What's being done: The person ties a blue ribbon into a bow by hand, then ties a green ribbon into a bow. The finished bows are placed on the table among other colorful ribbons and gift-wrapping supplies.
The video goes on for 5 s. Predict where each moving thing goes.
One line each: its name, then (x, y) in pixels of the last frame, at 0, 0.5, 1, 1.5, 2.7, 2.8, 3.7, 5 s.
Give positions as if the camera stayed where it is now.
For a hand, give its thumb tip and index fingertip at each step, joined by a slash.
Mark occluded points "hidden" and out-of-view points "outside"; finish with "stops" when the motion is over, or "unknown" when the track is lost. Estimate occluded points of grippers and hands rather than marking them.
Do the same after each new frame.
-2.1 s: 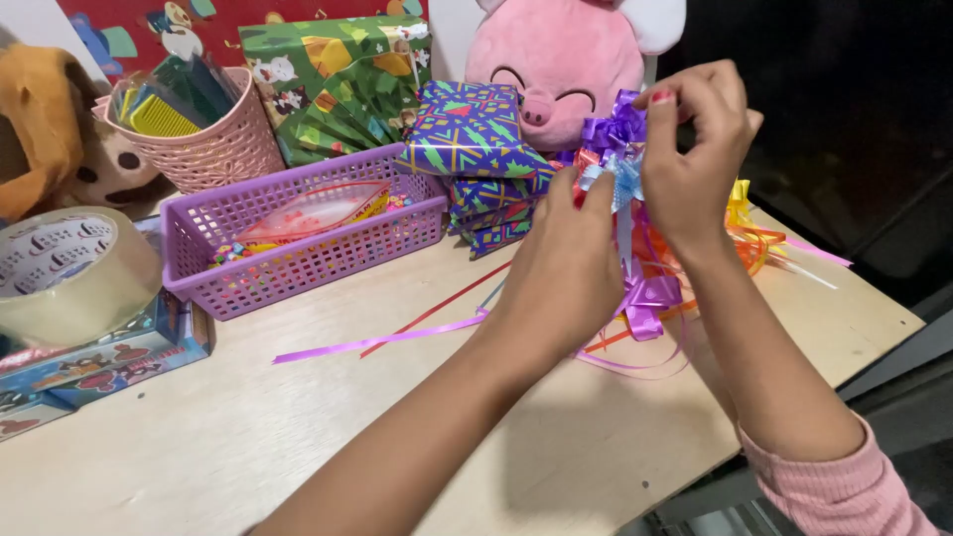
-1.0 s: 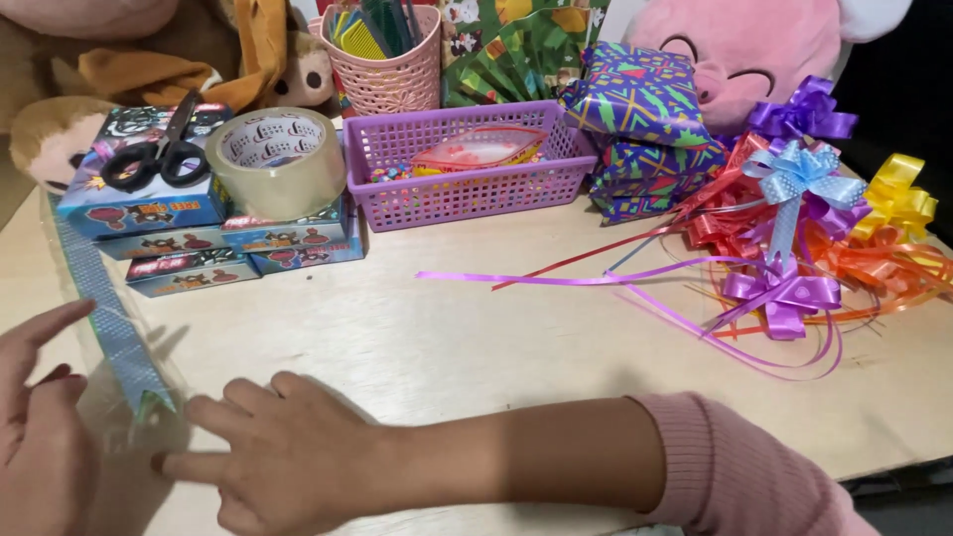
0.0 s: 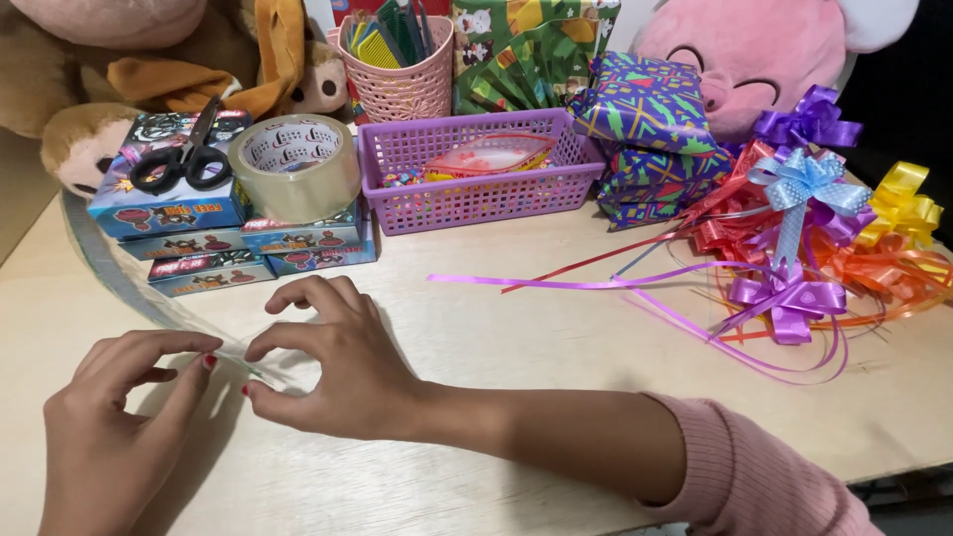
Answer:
light blue polka-dot pull-bow ribbon: (125, 286) (124, 282) (123, 284) (125, 282) (126, 281) (131, 281) (286, 286) (433, 374)
green ribbon in clear plastic sleeve: (131, 274) (126, 272) (125, 273) (125, 270) (115, 276) (118, 274) (96, 266) (176, 366)
left hand: (200, 362)/(215, 355) (243, 383)/(235, 353) (239, 378)/(223, 358) (232, 375)/(230, 357) (228, 357)/(229, 346) (228, 359)/(227, 341) (225, 365)/(229, 356) unknown
right hand: (255, 385)/(251, 361) (259, 363)/(268, 361) (258, 346)/(272, 353) (261, 365)/(242, 350) (262, 341)/(258, 333) (265, 331)/(264, 326) (375, 142)/(387, 148) (648, 270)/(618, 235)

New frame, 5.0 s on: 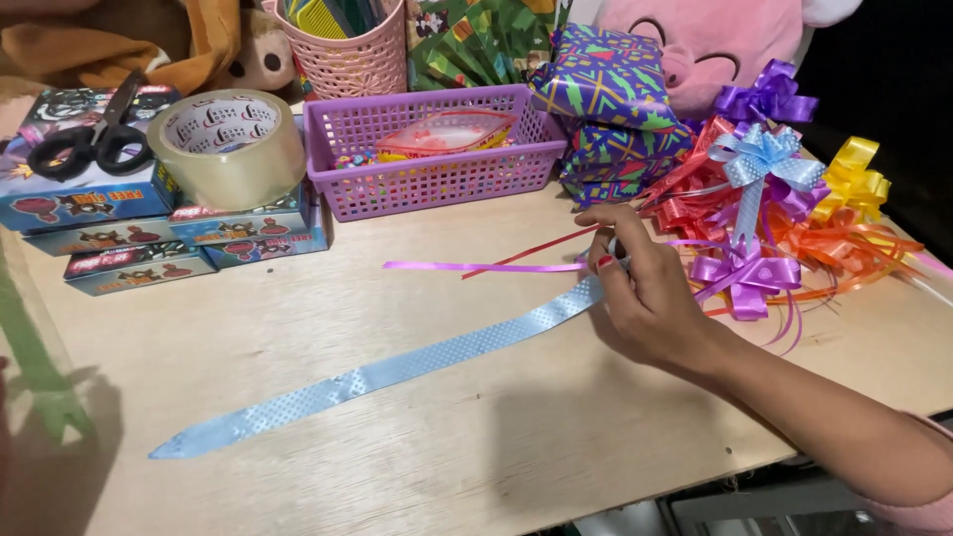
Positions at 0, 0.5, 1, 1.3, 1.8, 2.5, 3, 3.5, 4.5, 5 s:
light blue polka-dot pull-bow ribbon: (390, 371) (383, 358) (471, 291) (475, 293) (485, 290) (450, 301) (451, 316) (456, 327) (464, 312) (464, 324)
right hand: (610, 254)/(579, 219) (565, 290)/(567, 230) (503, 269)/(511, 211) (502, 283)/(506, 227) (503, 297)/(500, 241) (502, 302)/(485, 284) (495, 314)/(490, 311) (489, 324)/(482, 319) (494, 313)/(495, 305) (492, 317)/(484, 302)

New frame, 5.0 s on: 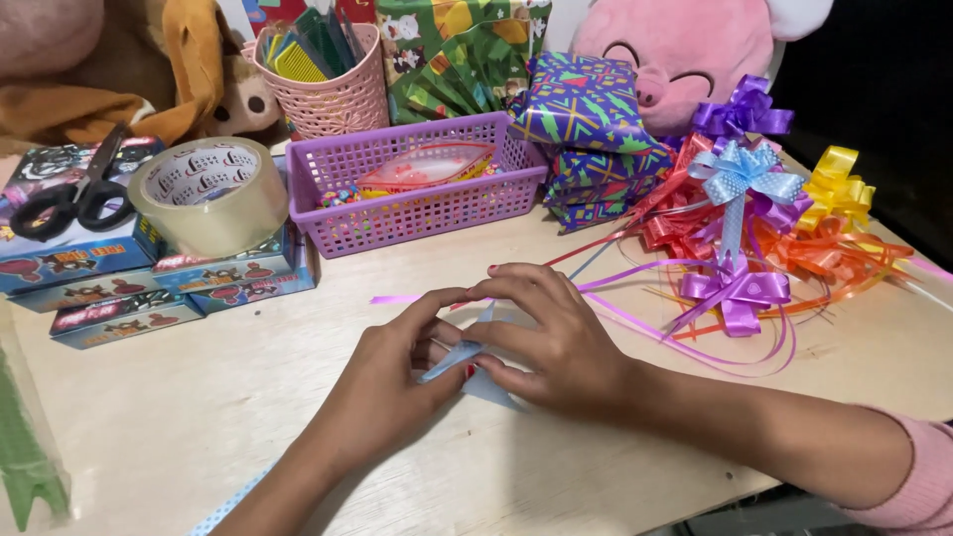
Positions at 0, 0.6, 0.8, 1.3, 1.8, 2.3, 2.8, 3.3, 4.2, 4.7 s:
left hand: (470, 369)/(485, 304) (468, 378)/(488, 305) (474, 384)/(487, 318) (468, 377)/(470, 347) (470, 371)/(479, 349) (469, 376)/(490, 354) (467, 366)/(480, 353) (460, 365)/(467, 359) (467, 371)/(479, 365) (461, 380)/(485, 370)
right hand: (478, 351)/(469, 337) (479, 365)/(484, 353) (479, 363)/(485, 349) (493, 357)/(495, 341) (493, 373)/(481, 351) (490, 369)/(491, 353) (489, 357)/(480, 342) (485, 373)/(474, 337) (496, 346)/(504, 342) (500, 362)/(504, 354)

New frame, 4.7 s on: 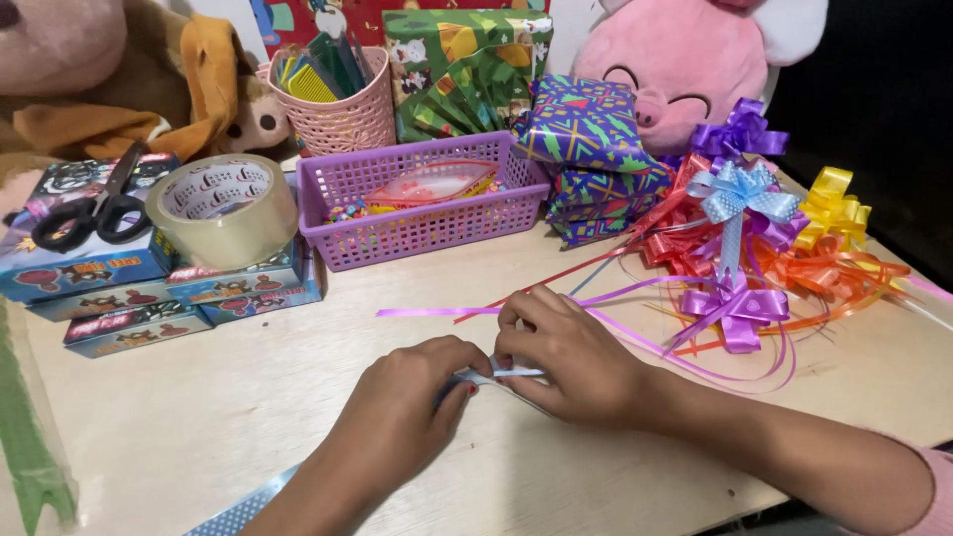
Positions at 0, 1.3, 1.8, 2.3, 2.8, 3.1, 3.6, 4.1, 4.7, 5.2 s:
light blue polka-dot pull-bow ribbon: (465, 377) (463, 376) (456, 378) (450, 368) (497, 350) (511, 292) (553, 271) (571, 285) (578, 280) (586, 278)
left hand: (463, 390)/(486, 380) (470, 387)/(486, 385) (471, 384)/(488, 381) (472, 380)/(480, 333) (467, 379)/(477, 387) (450, 368)/(467, 363) (425, 358)/(438, 363) (433, 388)/(442, 366) (433, 391)/(440, 377) (431, 394)/(441, 383)
right hand: (501, 372)/(505, 364) (499, 383)/(484, 347) (492, 377)/(501, 359) (517, 340)/(520, 343) (652, 226)/(655, 233) (701, 194)/(691, 201) (710, 186)/(713, 190) (718, 192)/(717, 199) (727, 187)/(723, 188) (737, 176)/(732, 189)

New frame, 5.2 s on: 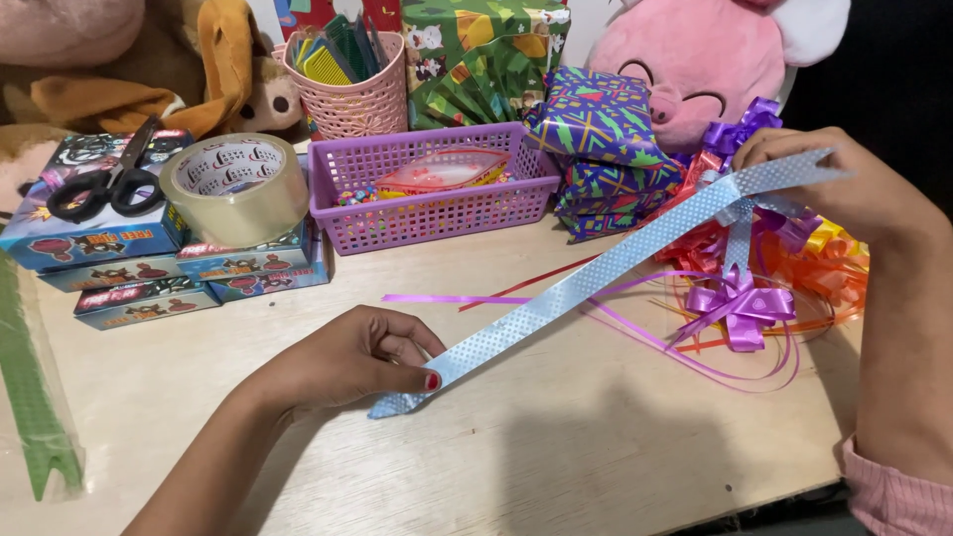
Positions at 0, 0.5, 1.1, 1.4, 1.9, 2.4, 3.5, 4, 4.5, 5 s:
light blue polka-dot pull-bow ribbon: (596, 274) (607, 250) (610, 248) (580, 267) (525, 291) (543, 298) (567, 304) (573, 289) (580, 269) (561, 256)
left hand: (437, 381)/(446, 371) (431, 368)/(440, 361) (419, 381)/(432, 379) (445, 375)/(439, 345) (447, 371)/(436, 350) (440, 378)/(436, 387) (440, 410)/(434, 408) (438, 396)/(442, 403) (449, 365)/(437, 376) (428, 335)/(433, 307)
right hand: (751, 179)/(746, 191) (761, 153)/(750, 159) (755, 158)/(743, 158) (718, 190)/(700, 185) (669, 281)/(657, 297) (695, 186)/(675, 185) (746, 174)/(745, 185) (775, 140)/(775, 148) (801, 120)/(804, 131) (773, 130)/(778, 137)

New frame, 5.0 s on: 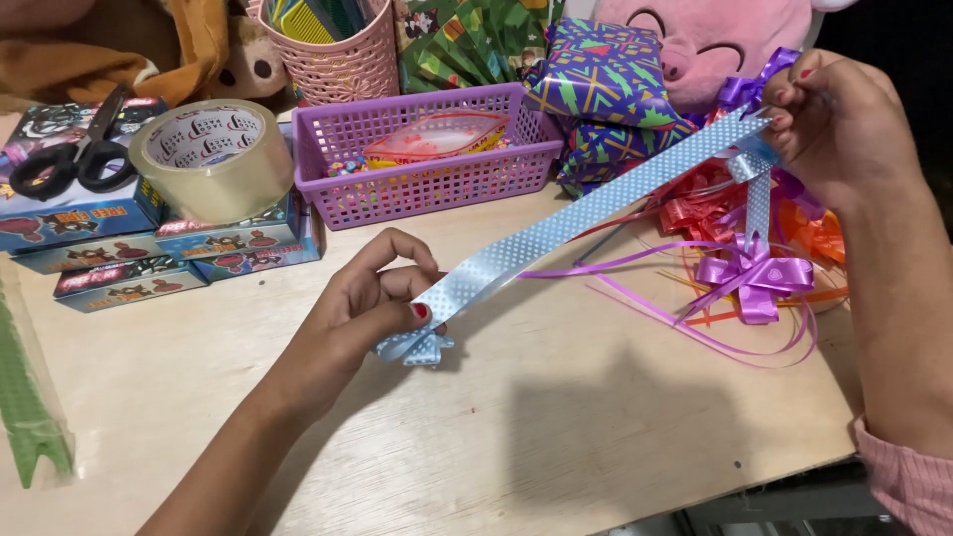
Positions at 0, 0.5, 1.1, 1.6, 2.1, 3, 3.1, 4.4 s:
light blue polka-dot pull-bow ribbon: (566, 225) (514, 242) (409, 273) (383, 229) (388, 244) (450, 357) (458, 356) (443, 293)
left hand: (423, 311)/(428, 282) (378, 288)/(404, 244) (311, 225)/(293, 187) (238, 186)/(235, 172) (269, 203)/(276, 183) (380, 315)/(414, 273) (408, 326)/(416, 285) (442, 310)/(440, 266)
right hand: (800, 81)/(806, 88) (727, 139)/(728, 151) (616, 242)/(647, 261) (592, 279)/(622, 297) (595, 280)/(621, 296) (613, 190)/(617, 193) (625, 178)/(632, 182) (630, 177)/(632, 185)

